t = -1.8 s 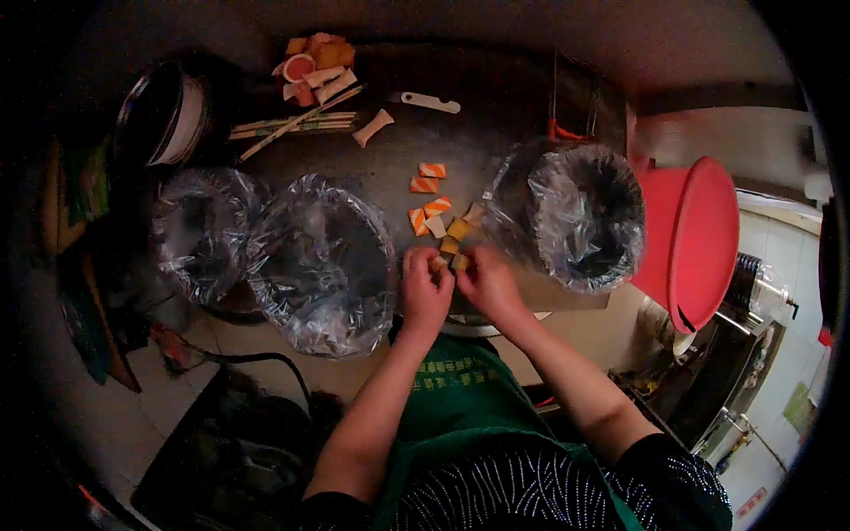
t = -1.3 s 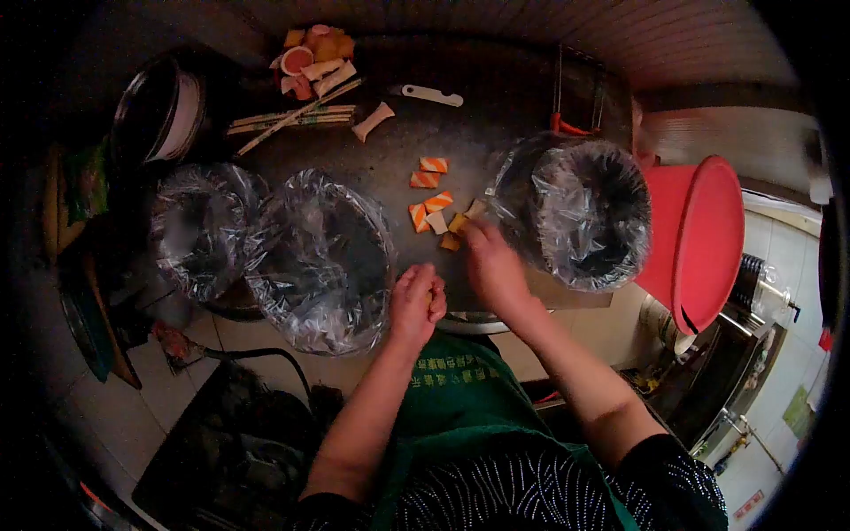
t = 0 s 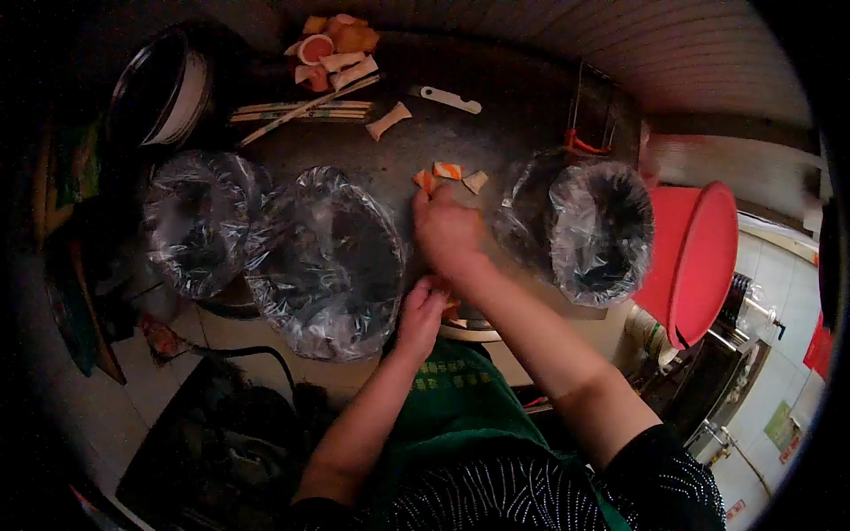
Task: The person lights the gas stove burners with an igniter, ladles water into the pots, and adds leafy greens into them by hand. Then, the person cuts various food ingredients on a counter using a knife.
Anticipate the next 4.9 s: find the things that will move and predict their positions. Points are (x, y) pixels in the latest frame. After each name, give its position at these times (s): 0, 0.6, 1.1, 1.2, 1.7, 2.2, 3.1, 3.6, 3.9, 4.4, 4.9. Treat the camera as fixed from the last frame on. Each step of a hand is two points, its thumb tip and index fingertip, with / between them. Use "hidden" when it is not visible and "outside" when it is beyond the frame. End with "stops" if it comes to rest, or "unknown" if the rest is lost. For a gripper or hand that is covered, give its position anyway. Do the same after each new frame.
handful of striped crab stick and yellow fish tofu pieces: (448, 308) (431, 324) (431, 327) (429, 326) (441, 324) (443, 315) (448, 511) outside outside hidden hidden
handful of striped crab stick and yellow fish tofu pieces: (436, 175) (436, 175) (436, 175) (436, 175) (436, 177) (424, 179) (511, 338) (438, 462) outside outside hidden
left hand: (442, 283)/(449, 278) (429, 285)/(431, 311) (428, 292)/(429, 318) (427, 292)/(427, 318) (423, 294)/(445, 300) (414, 290)/(450, 276) (408, 501)/(437, 507) outside outside outside outside
right hand: (430, 211)/(431, 197) (481, 279)/(490, 258) (463, 251)/(471, 220) (466, 247)/(471, 222) (435, 195)/(456, 171) (419, 182)/(437, 164) (535, 397)/(527, 417) outside outside outside outside

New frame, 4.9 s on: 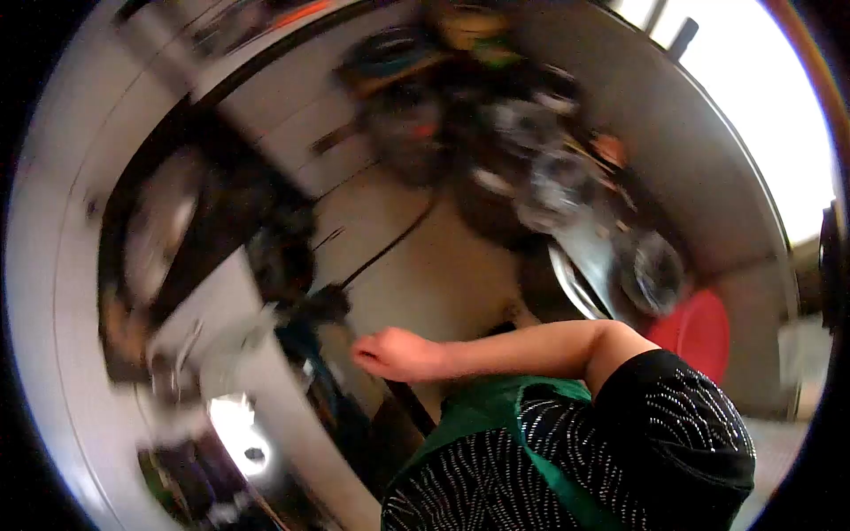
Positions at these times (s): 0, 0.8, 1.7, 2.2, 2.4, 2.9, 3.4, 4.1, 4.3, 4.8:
small white-handled knife: hidden (620, 193) (618, 210) (591, 243) (593, 243) (593, 241) (601, 279) (600, 276) (601, 269) (598, 265)
round pink and white fish cake: (606, 140) (606, 140) (606, 140) (608, 139) (608, 139) (607, 129) (597, 256) stops
left hand: outside (608, 157)/(612, 158) (588, 136)/(588, 135) (606, 140)/(612, 137) (608, 138)/(610, 138) (611, 131)/(612, 126) (594, 252)/(598, 248) (598, 259)/(602, 254) (602, 255)/(603, 249) (597, 255)/(598, 246)
right hand: (361, 368)/(361, 362) (632, 201)/(631, 202) (618, 207)/(623, 211) (590, 243)/(597, 245) (593, 243)/(598, 243) (594, 242)/(598, 241) (603, 281)/(604, 285) (602, 278)/(604, 282) (604, 273)/(607, 275) (604, 272)/(606, 272)

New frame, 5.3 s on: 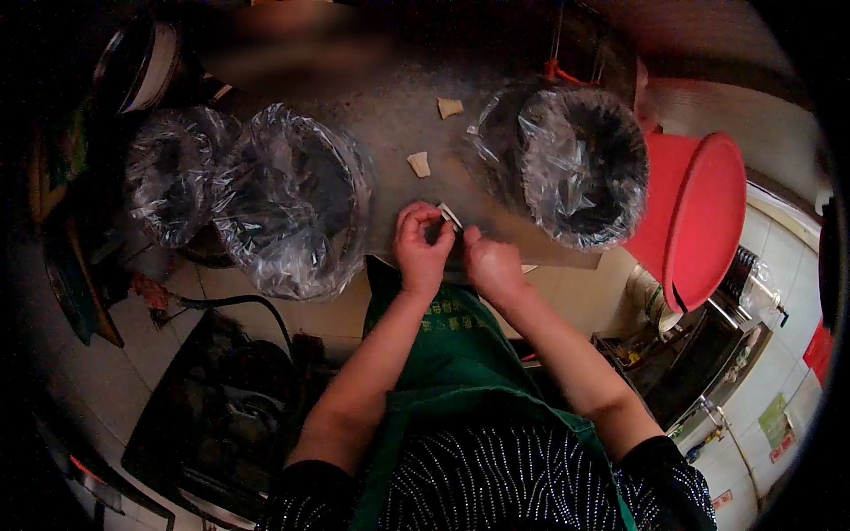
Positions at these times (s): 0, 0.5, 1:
small white-handled knife: (458, 226) (447, 221) (449, 202)
round pink and white fish cake: (449, 216) (441, 216) (442, 249)
left hand: (445, 225)/(435, 214) (448, 222)/(433, 213) (423, 242)/(431, 233)
right hand: (472, 249)/(475, 245) (460, 244)/(465, 241) (472, 226)/(476, 205)

